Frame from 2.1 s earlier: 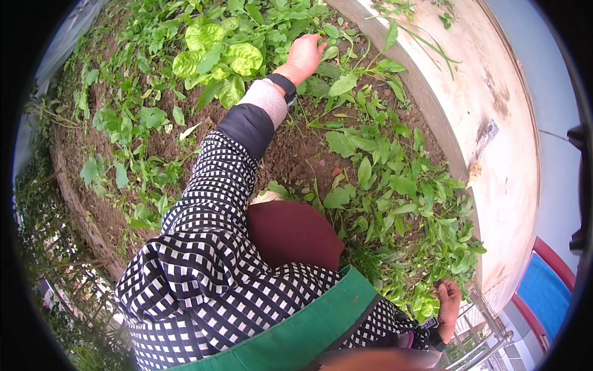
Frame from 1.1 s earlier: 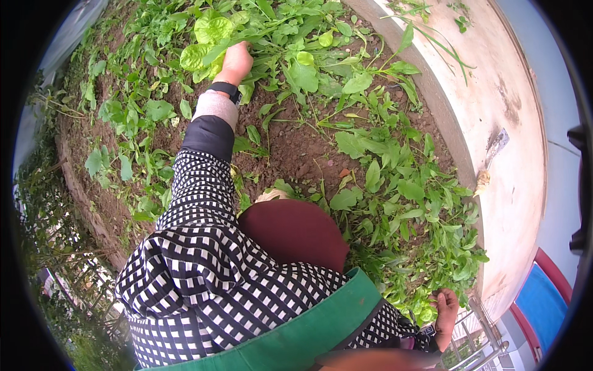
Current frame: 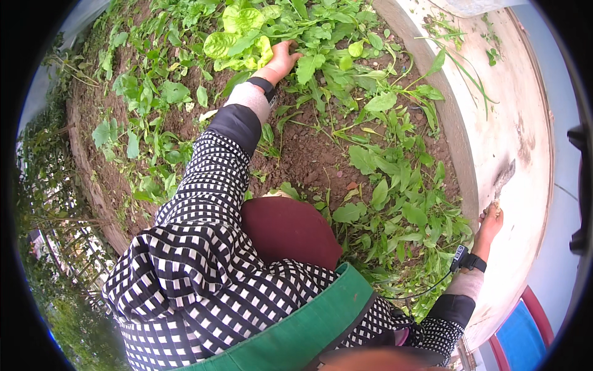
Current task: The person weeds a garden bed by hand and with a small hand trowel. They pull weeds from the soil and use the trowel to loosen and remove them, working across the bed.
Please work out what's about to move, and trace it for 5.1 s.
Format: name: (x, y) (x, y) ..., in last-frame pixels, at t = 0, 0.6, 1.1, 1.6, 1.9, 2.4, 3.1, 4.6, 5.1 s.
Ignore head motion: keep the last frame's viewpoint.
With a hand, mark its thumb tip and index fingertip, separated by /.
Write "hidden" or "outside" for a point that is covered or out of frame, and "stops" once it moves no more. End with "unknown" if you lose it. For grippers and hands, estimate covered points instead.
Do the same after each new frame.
small metal hand trowel: (500, 183) (313, 97) (309, 84) (320, 85) (326, 91) (330, 102) (331, 189) (318, 53) (310, 60)
bunch of long-leaved weeds: hidden hidden hidden hidden hidden (317, 38) (316, 44) (309, 120) (308, 119)
left hand: (299, 51)/(297, 48) (290, 110)/(306, 103) (313, 108)/(319, 98) (269, 87)/(275, 81) (288, 80)/(287, 71) (302, 51)/(296, 46) (304, 72)/(298, 66) (282, 137)/(274, 132) (281, 135)/(272, 131)
right hand: (490, 202)/(492, 201) (341, 104)/(341, 103) (316, 96)/(323, 95) (326, 97)/(329, 86) (334, 103)/(336, 94) (348, 132)/(350, 122) (349, 222)/(352, 211) (325, 65)/(327, 59) (323, 72)/(322, 66)

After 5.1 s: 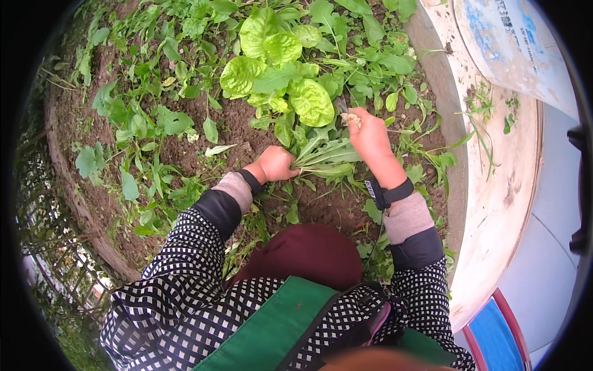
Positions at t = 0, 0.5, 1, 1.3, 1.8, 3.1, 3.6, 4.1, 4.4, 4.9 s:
small metal hand trowel: (344, 109) (347, 116) (350, 123) (379, 173) (377, 240) (391, 311) (392, 313) (397, 310) (402, 308) (401, 300)
bunch of long-leaved weeds: (322, 156) (316, 151) (324, 149) (341, 126) (362, 85) (342, 90) (275, 181) hidden hidden hidden
left hand: (295, 173)/(285, 166) (297, 171)/(287, 164) (301, 166)/(290, 160) (325, 107)/(328, 97) (342, 60)/(349, 47) (317, 122)/(313, 108) (272, 166)/(280, 165) unknown
right hand: (353, 122)/(352, 113) (324, 91)/(324, 85) (357, 140)/(359, 133) (392, 208)/(392, 196) (384, 272)/(387, 261) (389, 329)/(395, 321) (390, 326)/(394, 320) (393, 325)/(397, 319) (395, 324)/(399, 318) (401, 316)/(403, 309)

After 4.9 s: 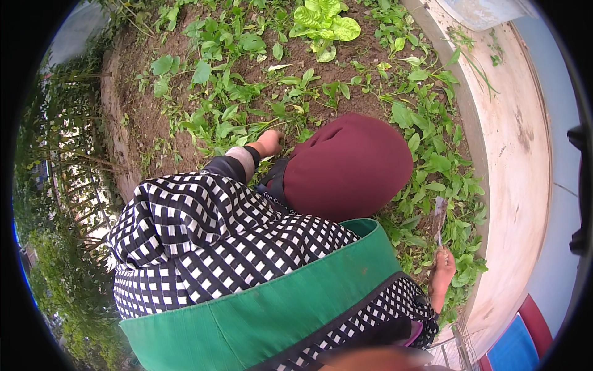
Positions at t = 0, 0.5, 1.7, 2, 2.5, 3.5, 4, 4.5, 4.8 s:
small metal hand trowel: (439, 225) (448, 228) (508, 173) (506, 165) stops
left hand: (281, 148)/(280, 142) (279, 106)/(275, 105) unknown
right hand: (440, 254)/(441, 247) (446, 253)/(446, 250) (505, 193)/(504, 192) (507, 181)/(514, 185) (429, 114)/(431, 116) (431, 124)/(435, 122) (460, 123)/(463, 124) (454, 115)/(459, 112) (457, 114)/(459, 112)

